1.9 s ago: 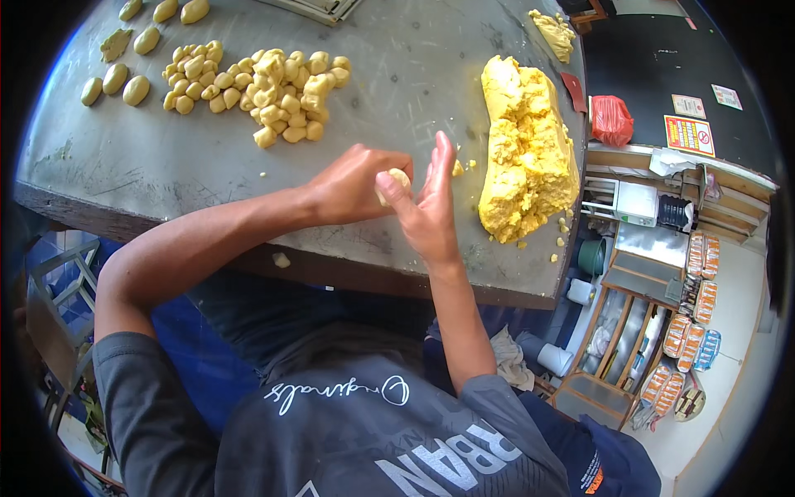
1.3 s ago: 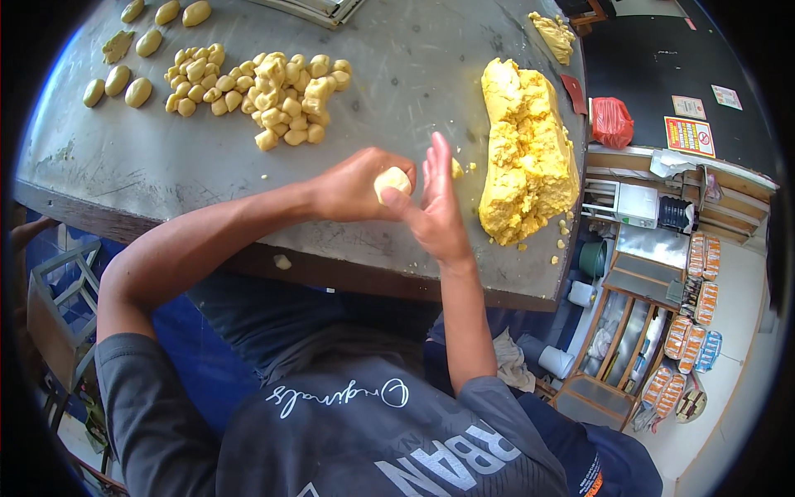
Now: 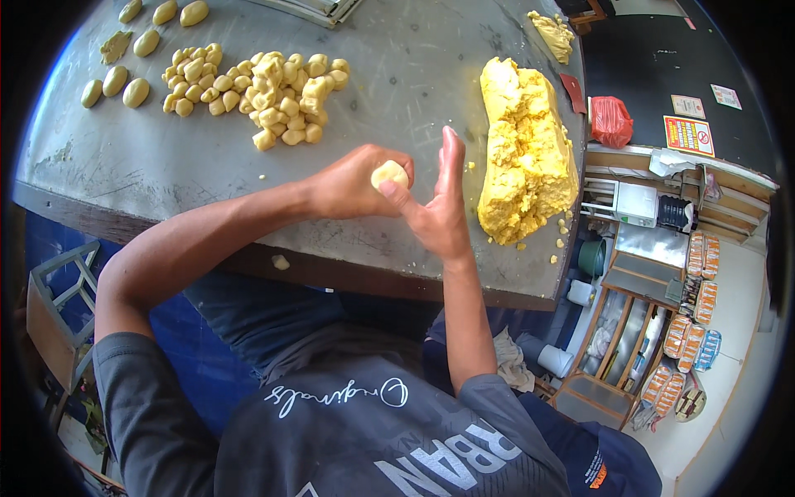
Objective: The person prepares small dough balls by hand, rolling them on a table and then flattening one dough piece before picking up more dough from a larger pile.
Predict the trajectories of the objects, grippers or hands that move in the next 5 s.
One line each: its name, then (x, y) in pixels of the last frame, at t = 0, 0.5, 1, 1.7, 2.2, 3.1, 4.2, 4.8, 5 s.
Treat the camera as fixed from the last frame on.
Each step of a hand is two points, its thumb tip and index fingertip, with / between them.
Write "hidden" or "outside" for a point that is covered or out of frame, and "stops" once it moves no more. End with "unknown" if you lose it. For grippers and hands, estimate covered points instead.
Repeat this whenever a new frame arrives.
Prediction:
round dough ball: (390, 178) (389, 178) (386, 183) (384, 190) (375, 163) (401, 181) (363, 179) (352, 167) (348, 163)
left hand: (401, 209)/(395, 190) (403, 218)/(405, 193) (400, 225)/(393, 205) (397, 220)/(404, 202) (374, 195)/(385, 160) (407, 170)/(409, 95) (415, 135)/(414, 69) (355, 205)/(376, 176) (361, 178)/(367, 145)

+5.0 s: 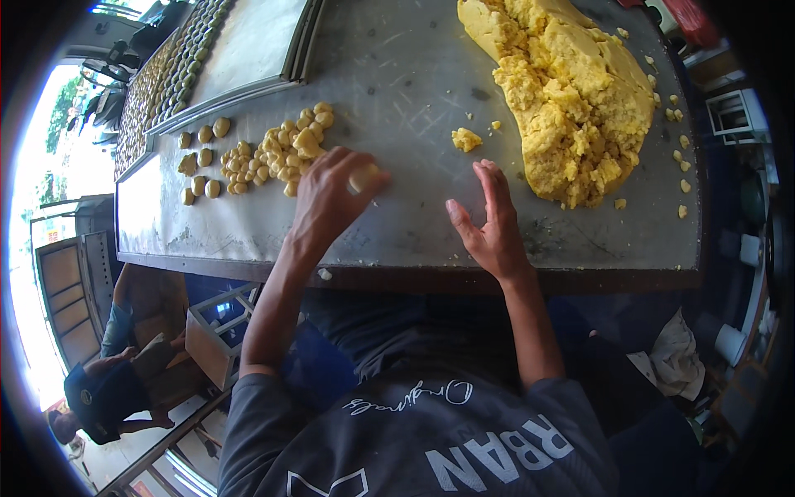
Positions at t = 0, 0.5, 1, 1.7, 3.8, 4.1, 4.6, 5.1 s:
round dough ball: (364, 179) (373, 164) (369, 173) (363, 184) (370, 168) (381, 160) (385, 163) (387, 164)
left hand: (383, 187)/(376, 157) (378, 189)/(388, 166) (383, 176)/(392, 159) (369, 205)/(373, 159) (383, 187)/(378, 141) (386, 185)/(377, 141) (396, 182)/(394, 134) (403, 176)/(406, 147)

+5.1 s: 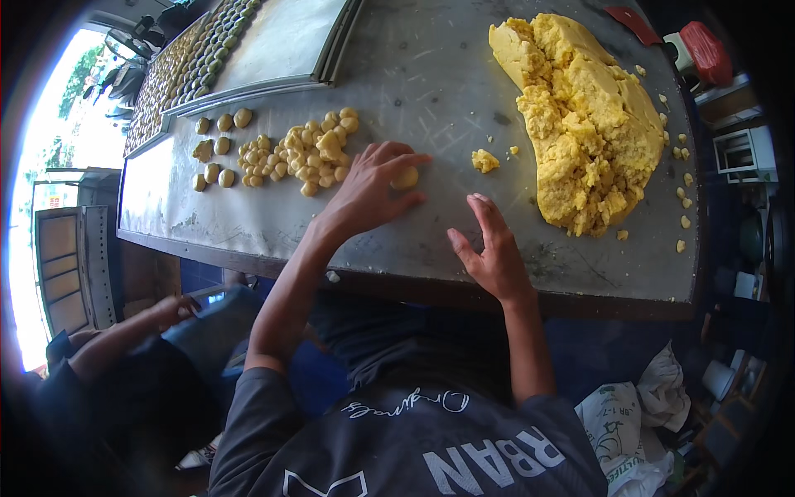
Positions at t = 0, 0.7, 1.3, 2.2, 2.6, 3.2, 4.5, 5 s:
left hand: (417, 190)/(423, 162) (428, 210)/(420, 150) (446, 188)/(422, 121) (423, 116)/(392, 69) (445, 131)/(415, 77) (424, 124)/(395, 75) (412, 193)/(418, 159) (411, 180)/(418, 143)

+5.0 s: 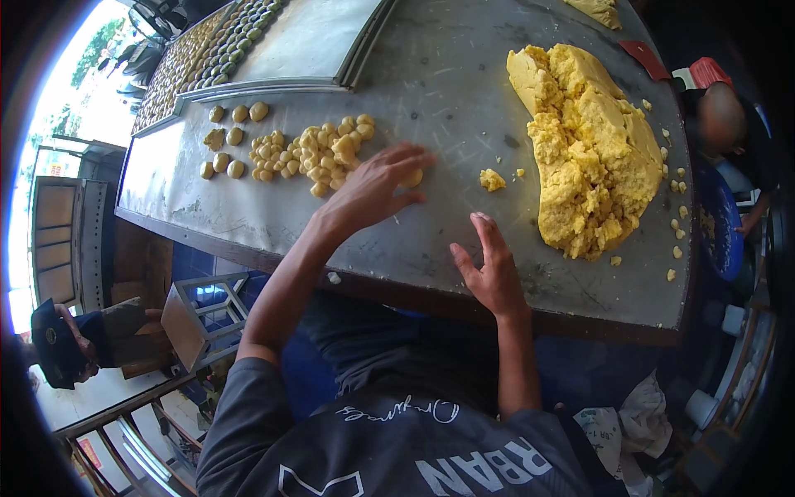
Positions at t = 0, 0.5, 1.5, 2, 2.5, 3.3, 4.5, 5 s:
round dough ball: (411, 176) (413, 176) (369, 189) (209, 191) (219, 193) stops
left hand: (422, 191)/(432, 156) (420, 192)/(432, 153) (373, 167)/(398, 177) (227, 193)/(225, 183) (174, 146)/(167, 135) (345, 130)/(343, 114) (405, 162)/(411, 151) (453, 140)/(457, 100)
right hand: (457, 246)/(473, 214) (456, 247)/(480, 208) (460, 246)/(474, 216) (461, 243)/(471, 220) (464, 243)/(474, 221) (464, 245)/(468, 234) stops

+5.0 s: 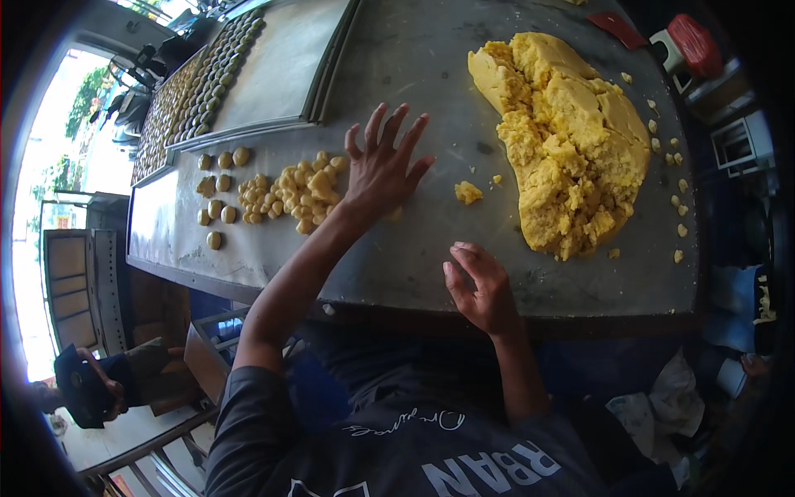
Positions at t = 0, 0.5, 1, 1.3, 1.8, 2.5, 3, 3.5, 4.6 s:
small dough piece: (394, 212) (398, 212) (399, 212) (399, 212) (399, 214) (400, 218) (400, 220) (393, 213) (410, 218)
left hand: (429, 156)/(425, 115) (435, 153)/(421, 106) (443, 148)/(430, 95) (439, 148)/(423, 101) (430, 159)/(418, 115) (440, 175)/(433, 135) (434, 156)/(423, 115) (369, 180)/(379, 168) (395, 180)/(393, 172)
right hand: (451, 266)/(454, 253) (450, 267)/(453, 254) (455, 266)/(459, 253) (453, 265)/(456, 251) (450, 266)/(453, 252) (447, 267)/(449, 252) (449, 265)/(451, 250) (446, 265)/(450, 247) (413, 211)/(413, 196)

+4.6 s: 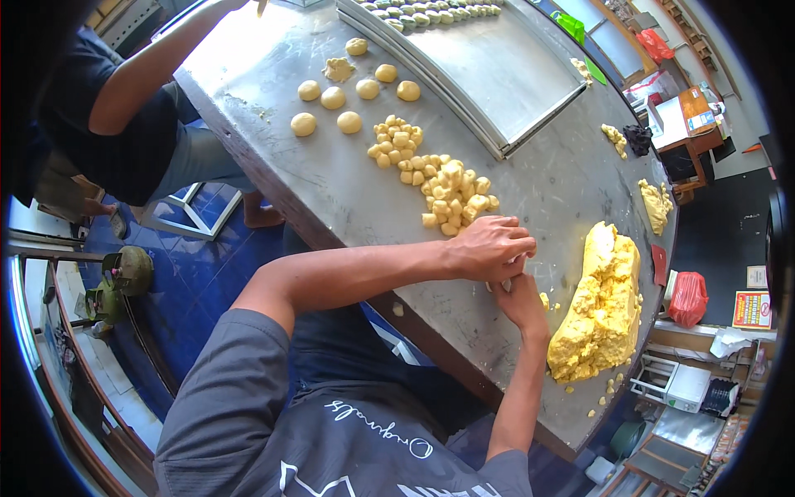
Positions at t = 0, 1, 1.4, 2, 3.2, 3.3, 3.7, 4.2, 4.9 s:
small dough piece: (496, 285) (495, 280) (529, 285) (501, 281) (507, 277) (505, 279) (503, 280) (509, 285) (503, 277)
left hand: (524, 260)/(529, 255) (521, 249)/(526, 246) (517, 260)/(517, 252) (509, 289)/(512, 277) (518, 291)/(514, 281) stops
right hand: (497, 279)/(500, 267) (504, 283)/(504, 264) (535, 295)/(544, 268) (518, 286)/(518, 262) (513, 274)/(517, 266) (512, 279)/(517, 272) (513, 281)/(518, 277) (518, 292)/(519, 285) (511, 273)/(531, 246)

